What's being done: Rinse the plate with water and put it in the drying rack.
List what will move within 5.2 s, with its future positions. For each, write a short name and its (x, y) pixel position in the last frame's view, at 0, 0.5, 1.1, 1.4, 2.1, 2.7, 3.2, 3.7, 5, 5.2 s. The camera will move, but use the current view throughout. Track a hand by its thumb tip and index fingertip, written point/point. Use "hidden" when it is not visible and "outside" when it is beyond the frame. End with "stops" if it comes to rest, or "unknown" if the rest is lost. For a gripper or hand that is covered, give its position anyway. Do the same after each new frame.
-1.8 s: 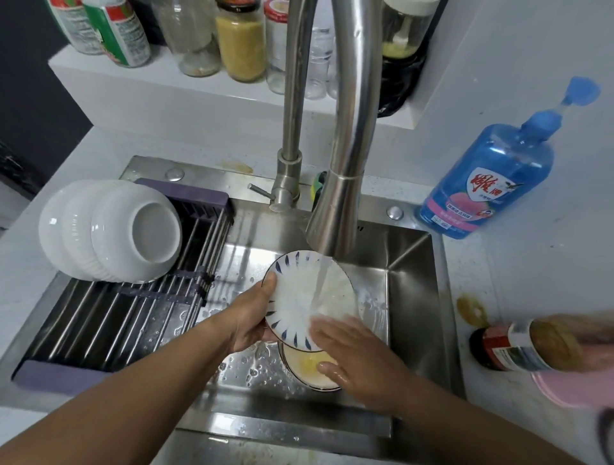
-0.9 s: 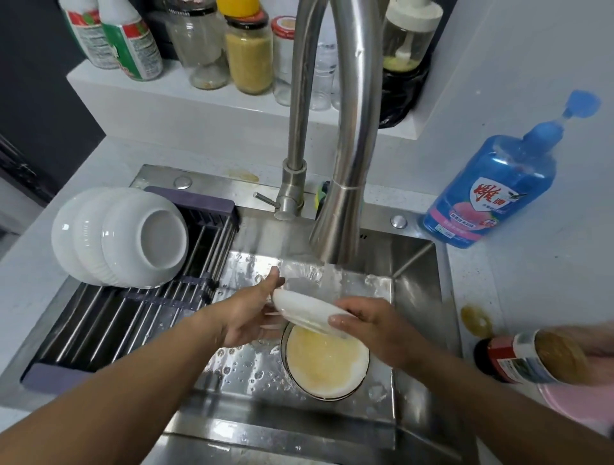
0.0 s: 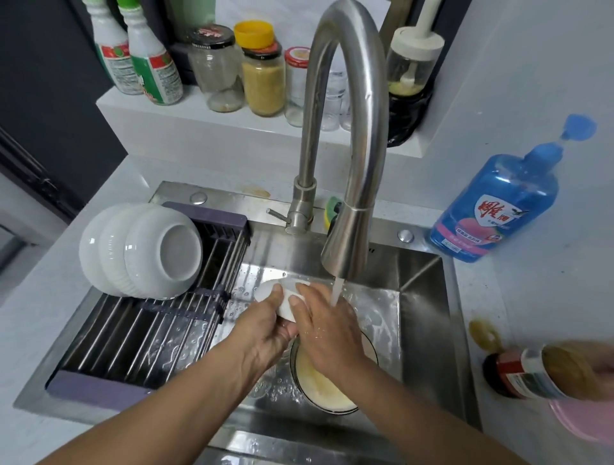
white plate with blue petal pattern: (293, 301) (312, 314) (313, 322) (318, 301) (310, 313) (310, 314) (295, 300) (294, 303) (185, 255) (186, 261)
left hand: (284, 289)/(296, 292) (282, 297)/(290, 300) (308, 265)/(319, 289) (305, 322)/(313, 332) (279, 298)/(289, 301) (279, 305)/(295, 317) (262, 282)/(266, 268) (267, 331)/(283, 323) (167, 221)/(170, 216) (171, 228)/(159, 233)
right hand: (300, 298)/(297, 286) (339, 278)/(334, 295) (308, 298)/(308, 311) (328, 278)/(333, 300) (347, 306)/(350, 300) (351, 283)/(349, 292) (338, 293)/(325, 292) (334, 295)/(319, 308) (175, 244)/(186, 271) (175, 250)/(185, 277)

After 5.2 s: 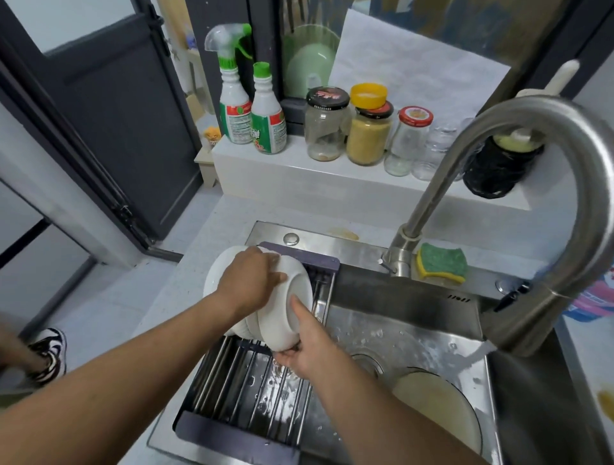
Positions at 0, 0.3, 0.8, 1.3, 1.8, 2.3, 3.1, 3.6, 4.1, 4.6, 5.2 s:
white plate with blue petal pattern: (286, 303) (285, 301) (287, 302) (289, 302) (301, 303) (292, 302) stops
white ribbed plate with dark rim: (435, 411) (435, 411) (435, 411) (435, 411) (435, 411) (435, 411) (441, 425) (444, 425) (436, 372) (443, 364) (467, 379)
left hand: (285, 274)/(274, 278) (287, 270)/(279, 266) (300, 276)/(284, 261) (303, 288)/(292, 254) (329, 297)/(330, 273) (372, 335)/(373, 336) (384, 403)/(387, 406) (390, 405)/(382, 397) (392, 368)/(393, 358) (399, 357)/(404, 355) (402, 335)/(419, 345)
right hand: (286, 295)/(285, 319) (286, 292)/(285, 315) (292, 302)/(289, 310) (290, 326)/(294, 303) (329, 336)/(324, 339) (459, 375)/(467, 391) (487, 438)/(480, 425) (493, 423)/(466, 403) (477, 369)/(461, 350) (462, 355)/(457, 331) (468, 430)/(440, 381)

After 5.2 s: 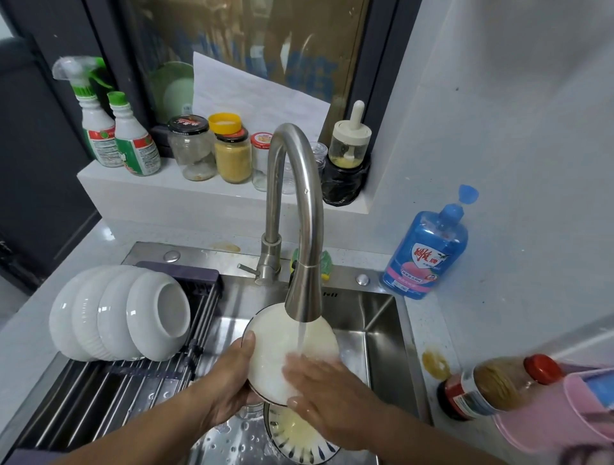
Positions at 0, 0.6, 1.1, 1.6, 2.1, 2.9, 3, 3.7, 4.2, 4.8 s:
white ribbed plate with dark rim: (293, 355) (296, 362) (302, 368) (303, 372) (293, 354) (290, 367) (288, 363) (276, 355) (270, 361) (289, 376)
left hand: (252, 328)/(274, 336) (257, 335)/(277, 362) (281, 349)/(281, 357) (284, 330)/(299, 339) (261, 335)/(274, 337) (287, 305)/(287, 314) (274, 296)/(283, 319) (269, 340)/(269, 341) (249, 348)/(258, 352) (244, 352)/(257, 379)
right hand: (291, 398)/(285, 364) (268, 408)/(262, 381) (294, 349)/(301, 344) (288, 335)/(289, 330) (318, 325)/(314, 322) (301, 317)/(303, 341) (300, 321)/(301, 338) (304, 323)/(305, 332) (286, 328)/(277, 346) (307, 354)/(302, 346)

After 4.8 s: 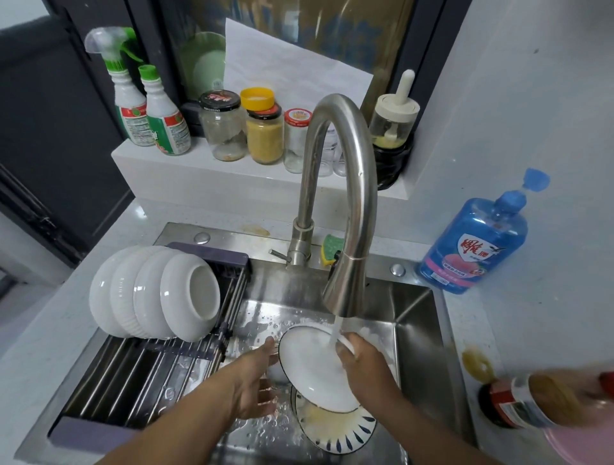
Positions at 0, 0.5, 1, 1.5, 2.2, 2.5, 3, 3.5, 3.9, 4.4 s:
white ribbed plate with dark rim: (321, 368) (315, 357) (327, 355) (305, 357) (316, 354) (297, 349) (298, 345) (277, 344) (241, 324) (215, 274)
left hand: (274, 339)/(287, 367) (291, 382)/(293, 365) (284, 335)/(312, 347) (270, 316)/(290, 336) (277, 366)/(289, 344) (254, 344)/(261, 317) (269, 377)/(276, 360) (248, 353)/(251, 351) (200, 314)/(209, 320) (171, 257)/(174, 246)
right hand: (339, 346)/(334, 337) (345, 350)/(339, 353) (303, 345)/(303, 324) (344, 372)/(332, 358) (355, 325)/(350, 340) (339, 342)/(329, 347) (341, 343)/(328, 348) (333, 328)/(310, 356) (266, 341)/(265, 352) (236, 293)/(239, 302)

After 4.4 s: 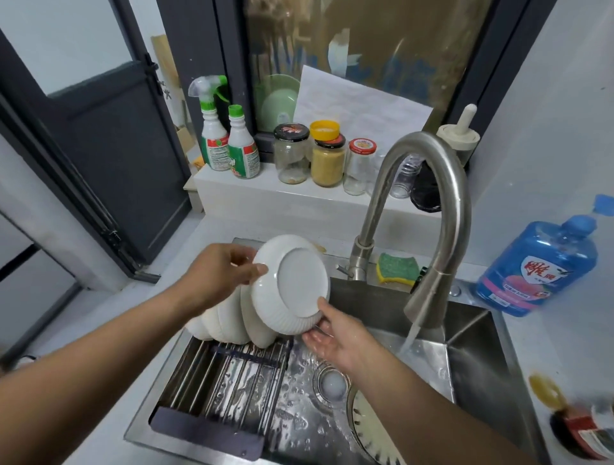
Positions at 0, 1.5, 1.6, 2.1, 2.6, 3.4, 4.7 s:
white ribbed plate with dark rim: (290, 285) (261, 306) stops
white plate with blue petal pattern: (379, 430) (379, 430) (379, 430) (379, 430) (392, 420) (389, 420) (375, 354)
left hand: (265, 267)/(265, 258) (271, 284)/(268, 267) (271, 284)/(267, 268) (322, 315)/(326, 301) (349, 397)/(356, 403) (363, 428)/(362, 426) (348, 340)/(355, 344)
right hand: (311, 303)/(310, 312) (264, 325)/(254, 345) (263, 329)/(258, 348) (385, 392)/(384, 393) (423, 410)/(435, 402) (434, 417)/(429, 412) (415, 332)/(410, 345)

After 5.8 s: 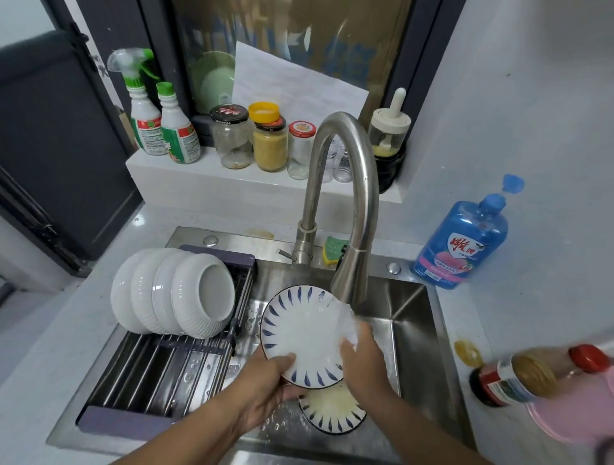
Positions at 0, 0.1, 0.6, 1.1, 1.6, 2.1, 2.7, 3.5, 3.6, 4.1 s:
white plate with blue petal pattern: (309, 337) (308, 340) (318, 335) (309, 341) (317, 348) (315, 342) (315, 337) (325, 336) (318, 335) (310, 357)
left hand: (296, 361)/(294, 344) (288, 344)/(293, 344) (277, 314)/(311, 339) (276, 294)/(291, 320) (304, 323)/(307, 322) (284, 322)/(290, 325) (302, 315)/(289, 329) (287, 314)/(316, 319) (311, 325)/(322, 324) (319, 369)/(324, 333)
right hand: (348, 340)/(350, 323) (348, 338)/(350, 307) (294, 370)/(277, 342) (330, 340)/(321, 336) (313, 280)/(320, 294) (342, 313)/(345, 317) (342, 309)/(339, 329) (354, 321)/(347, 334) (347, 321)/(340, 335) (300, 293)/(298, 301)

